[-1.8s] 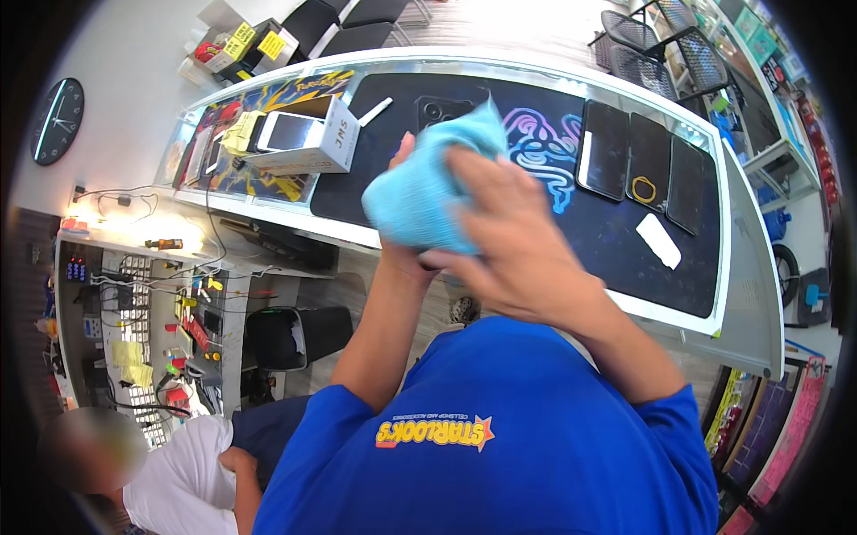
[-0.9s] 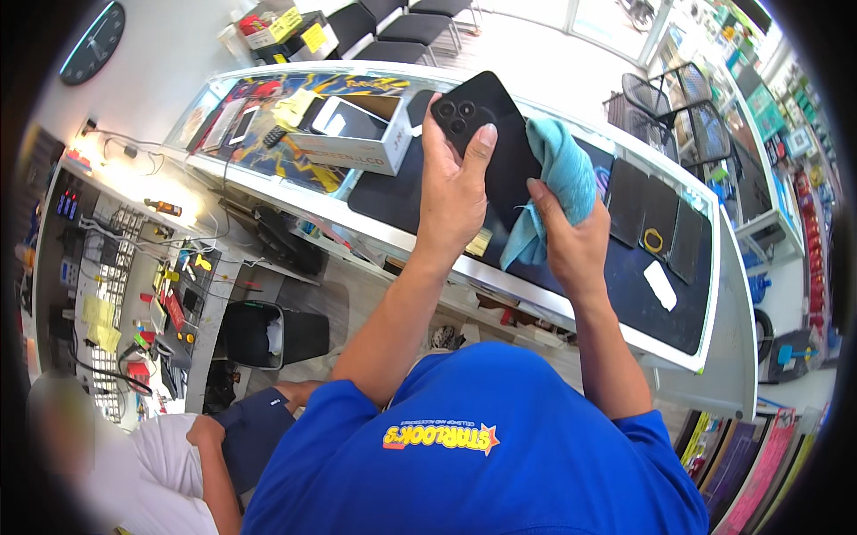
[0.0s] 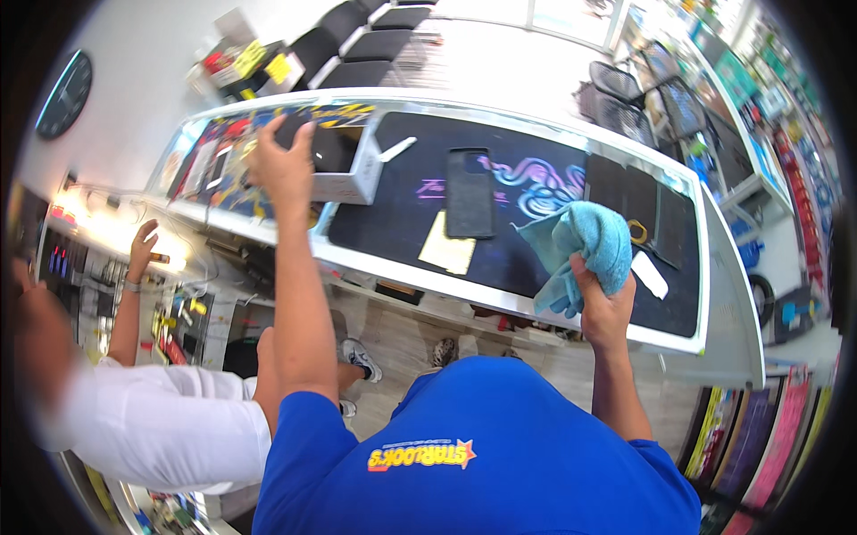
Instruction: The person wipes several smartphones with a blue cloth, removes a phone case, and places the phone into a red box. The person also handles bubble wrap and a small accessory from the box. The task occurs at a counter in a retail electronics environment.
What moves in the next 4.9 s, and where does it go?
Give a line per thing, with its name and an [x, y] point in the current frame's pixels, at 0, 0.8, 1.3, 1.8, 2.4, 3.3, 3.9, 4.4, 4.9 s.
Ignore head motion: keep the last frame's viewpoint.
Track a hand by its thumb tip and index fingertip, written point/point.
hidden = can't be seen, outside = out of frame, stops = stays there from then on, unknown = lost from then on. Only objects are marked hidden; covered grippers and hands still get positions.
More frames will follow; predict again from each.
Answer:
blue microfiber cloth: [583, 251] [689, 299] [636, 210] [576, 244] [579, 216] stops
glossy black smartphone: [605, 183] [598, 201] [627, 153] [424, 145] [303, 99] [296, 143] [305, 133] [303, 130] [300, 128]
left hand: [309, 127]/[279, 121] [614, 204]/[571, 147] [589, 179]/[608, 176] [409, 121]/[416, 103] [273, 118]/[251, 90] [269, 160]/[259, 156] [292, 142]/[272, 141] [327, 134]/[283, 133] [322, 130]/[281, 120]
right hand: [574, 261]/[576, 252] [697, 301]/[701, 283] [603, 235]/[642, 175] [579, 238]/[601, 219] [269, 75]/[296, 57] [293, 179]/[312, 120] [299, 170]/[319, 106] [310, 164]/[317, 100] [311, 160]/[312, 95]

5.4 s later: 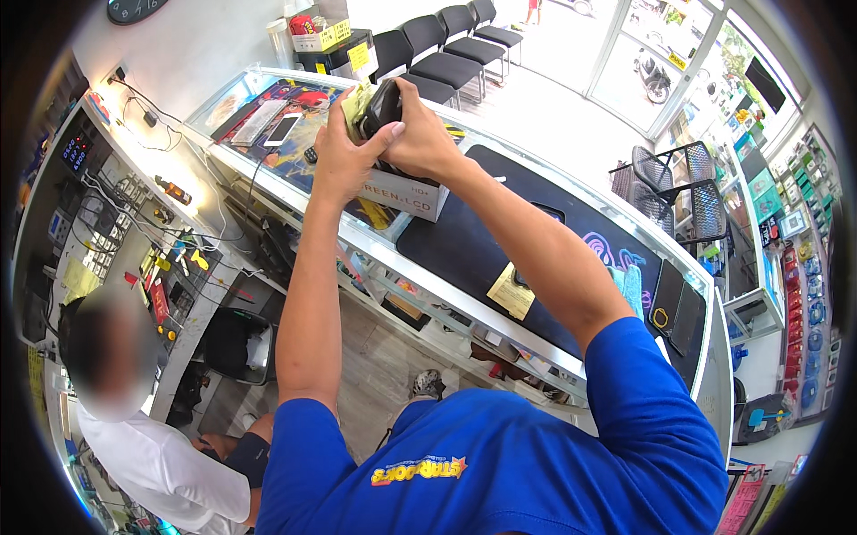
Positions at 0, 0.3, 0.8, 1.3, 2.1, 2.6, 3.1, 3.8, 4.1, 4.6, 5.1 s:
glossy black smartphone: [380, 110] [356, 121] [385, 138] [385, 138] [385, 138] [385, 138] [385, 138] [385, 138] [385, 138] [385, 138] hidden
yellow rubber band: [659, 317] [659, 317] [659, 317] [659, 317] [658, 319] [629, 343] [450, 391] hidden hidden hidden outside
left hand: [401, 128]/[358, 94] [376, 128]/[338, 106] [358, 140]/[318, 129] [582, 270]/[584, 254] [659, 322]/[654, 315] [627, 346]/[626, 343] [432, 399]/[437, 384] outside outside outside [651, 534]/[657, 523]
right hand: [380, 139]/[398, 83] [354, 161]/[376, 96] [380, 160]/[415, 88] [702, 300]/[690, 296] [674, 367]/[678, 353] [636, 356]/[633, 348] [447, 390]/[441, 385] outside outside outside outside

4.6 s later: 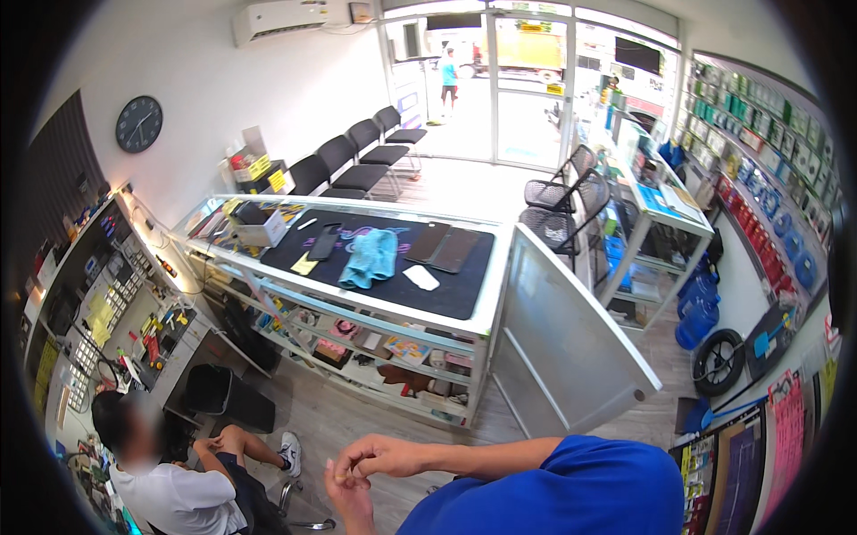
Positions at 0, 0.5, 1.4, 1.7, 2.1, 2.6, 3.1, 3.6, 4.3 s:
left hand: [323, 466]/[340, 470] [537, 486]/[548, 472] [663, 531]/[665, 529] [690, 509]/[689, 510] [703, 481]/[702, 486] [740, 504]/[736, 510] [733, 506]/[729, 508] [742, 501]/[734, 509] [741, 512]/[731, 520]
right hand: [353, 476]/[344, 481] [590, 503]/[578, 489] unknown

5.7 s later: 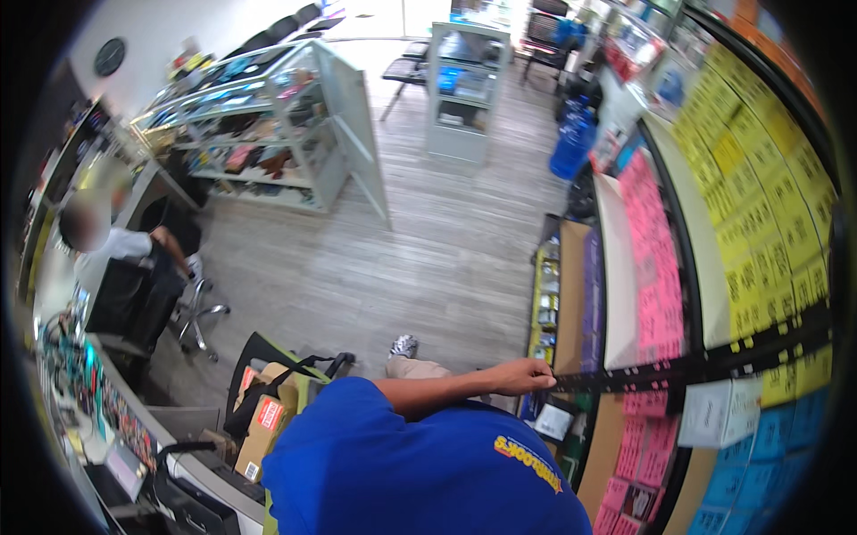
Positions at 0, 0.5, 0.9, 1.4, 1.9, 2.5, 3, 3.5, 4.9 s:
blue microfiber cloth: [248, 71] [248, 71] [248, 71] [248, 71] [248, 71] [248, 71] [263, 25] [332, 34] [131, 157]
black smartphone with exposed back: hidden hidden hidden [262, 54] [262, 54] [262, 54] [262, 54] [275, 56] [126, 163]
left hand: [553, 382]/[547, 382] [454, 226]/[454, 229] [319, 317]/[322, 322] [320, 311]/[321, 318] [252, 265]/[258, 267] [188, 186]/[192, 191] [248, 55]/[248, 55] [278, 57]/[272, 55] [122, 165]/[128, 155]

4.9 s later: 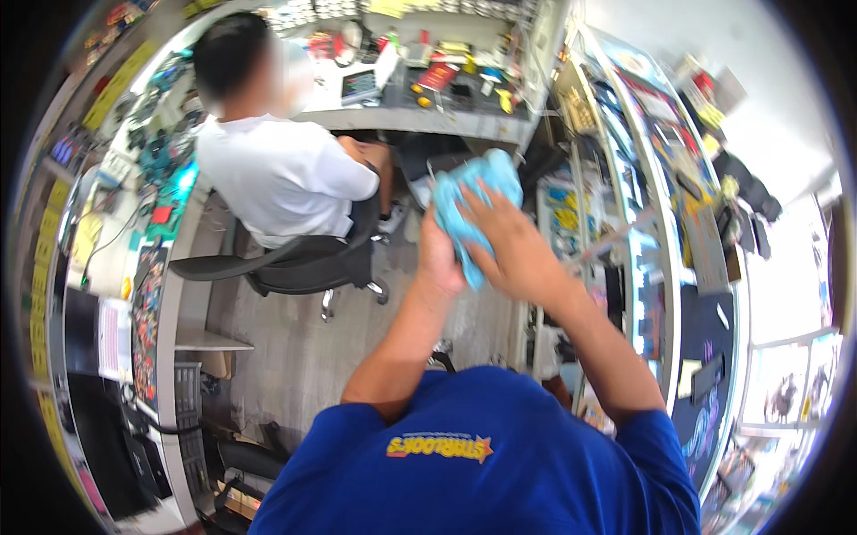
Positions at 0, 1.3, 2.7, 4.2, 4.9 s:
blue microfiber cloth: [475, 201] [515, 275] [642, 343] outside [685, 515]
black smartphone with exposed back: [445, 201] [497, 205] [739, 251] hidden hidden
dark smartphone with smudged screen: [682, 512] [682, 512] [682, 512] [708, 493] [572, 421]
left hand: [431, 185]/[478, 177] [465, 180]/[524, 180] [733, 256]/[746, 215] [714, 504]/[716, 495] [587, 399]/[610, 405]
right hand: [465, 247]/[458, 204] [511, 294]/[522, 263] [635, 351]/[633, 336] outside [687, 505]/[701, 492]

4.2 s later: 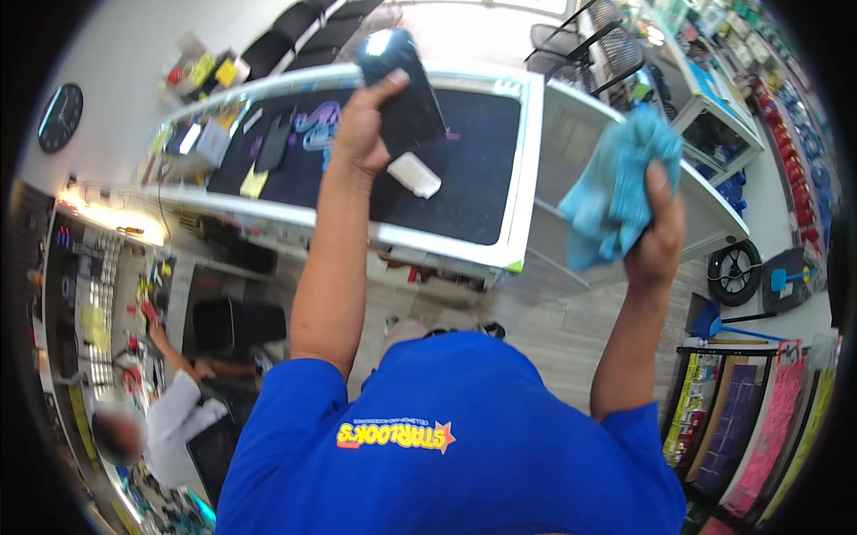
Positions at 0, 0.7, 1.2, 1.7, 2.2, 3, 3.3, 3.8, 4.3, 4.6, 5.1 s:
blue microfiber cloth: [619, 187] [458, 118] [458, 118] [458, 118] [458, 118] [458, 118] [458, 118] [492, 129] [535, 12] [438, 16] [500, 147]
dark smartphone with smudged screen: [402, 94] [250, 321] [208, 298] [152, 182] [191, 135] [192, 141] [192, 141] hidden hidden hidden hidden
small white tube: [252, 120] [252, 120] [252, 120] [252, 120] [252, 120] [264, 115] [246, 122] [229, 200] [208, 303] hidden hidden
left hand: [400, 81]/[414, 74] [217, 317]/[235, 290] [181, 302]/[194, 274] [150, 209]/[157, 198] [198, 149]/[187, 153] [260, 120]/[261, 120] [247, 118]/[257, 117] [225, 186]/[235, 190] [209, 308]/[216, 302] [179, 280]/[183, 281] [292, 146]/[266, 126]
right hand: [658, 170]/[630, 147] [356, 154]/[361, 124] [208, 334]/[202, 314] [139, 163]/[134, 157] [185, 127]/[178, 124] [320, 152]/[331, 145] [438, 123]/[462, 118] [488, 130]/[504, 116] [560, 14]/outside outside [527, 100]/[543, 93]

